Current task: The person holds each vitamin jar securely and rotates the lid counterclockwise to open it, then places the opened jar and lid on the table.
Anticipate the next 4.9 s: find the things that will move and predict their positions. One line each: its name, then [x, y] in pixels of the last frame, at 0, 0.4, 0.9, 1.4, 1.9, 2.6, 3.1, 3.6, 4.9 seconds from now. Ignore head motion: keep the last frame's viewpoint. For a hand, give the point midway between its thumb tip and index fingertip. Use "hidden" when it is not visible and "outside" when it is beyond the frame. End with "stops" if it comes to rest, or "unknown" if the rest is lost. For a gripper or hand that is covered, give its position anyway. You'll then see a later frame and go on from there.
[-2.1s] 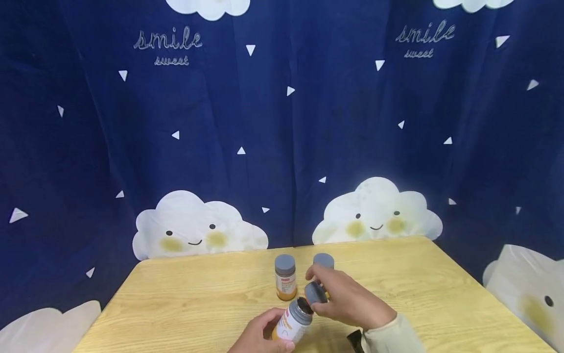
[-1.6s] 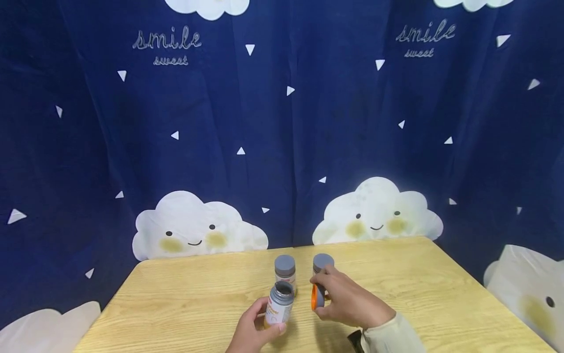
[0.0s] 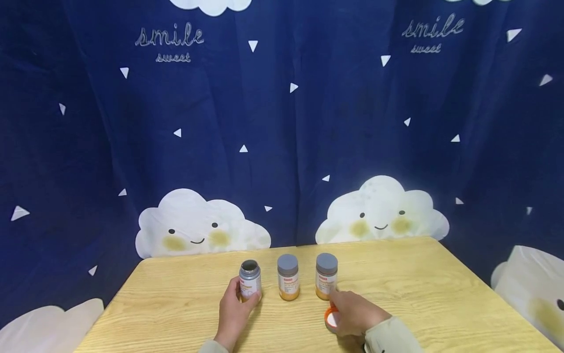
vitamin jar with gray lid: [288, 277] [288, 277] [288, 277] [288, 277] [288, 277] [288, 277] [288, 278] [288, 278] [285, 294]
left hand: [255, 285] [253, 285] [252, 285] [250, 283] [245, 283] [277, 291] [289, 276] [292, 278] [289, 291]
right hand: [333, 318] [335, 319] [336, 318] [335, 320] [335, 321] [333, 321] [333, 319] [333, 319] [318, 311]

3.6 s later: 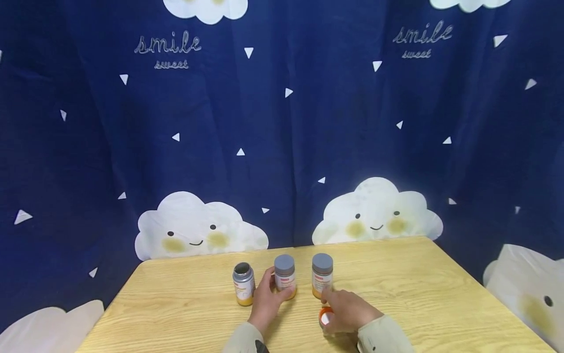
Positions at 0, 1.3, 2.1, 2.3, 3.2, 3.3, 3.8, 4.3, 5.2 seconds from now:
vitamin jar with gray lid: [285, 277] [282, 293] [284, 305] stops
left hand: [289, 277] [285, 291] [287, 303] [287, 305] [288, 311] stops
right hand: [328, 317] [313, 309] [285, 288] [287, 291] stops

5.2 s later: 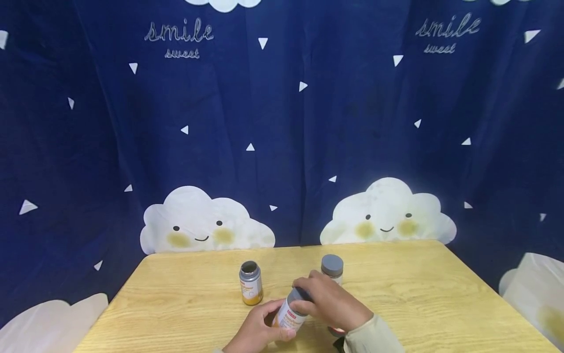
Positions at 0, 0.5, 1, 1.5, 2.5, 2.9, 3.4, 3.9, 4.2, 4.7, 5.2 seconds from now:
right hand: [293, 297] [296, 299] [304, 291] [304, 299] [302, 302] [302, 303] [302, 303] [301, 301] [302, 292] [303, 301] [298, 300]

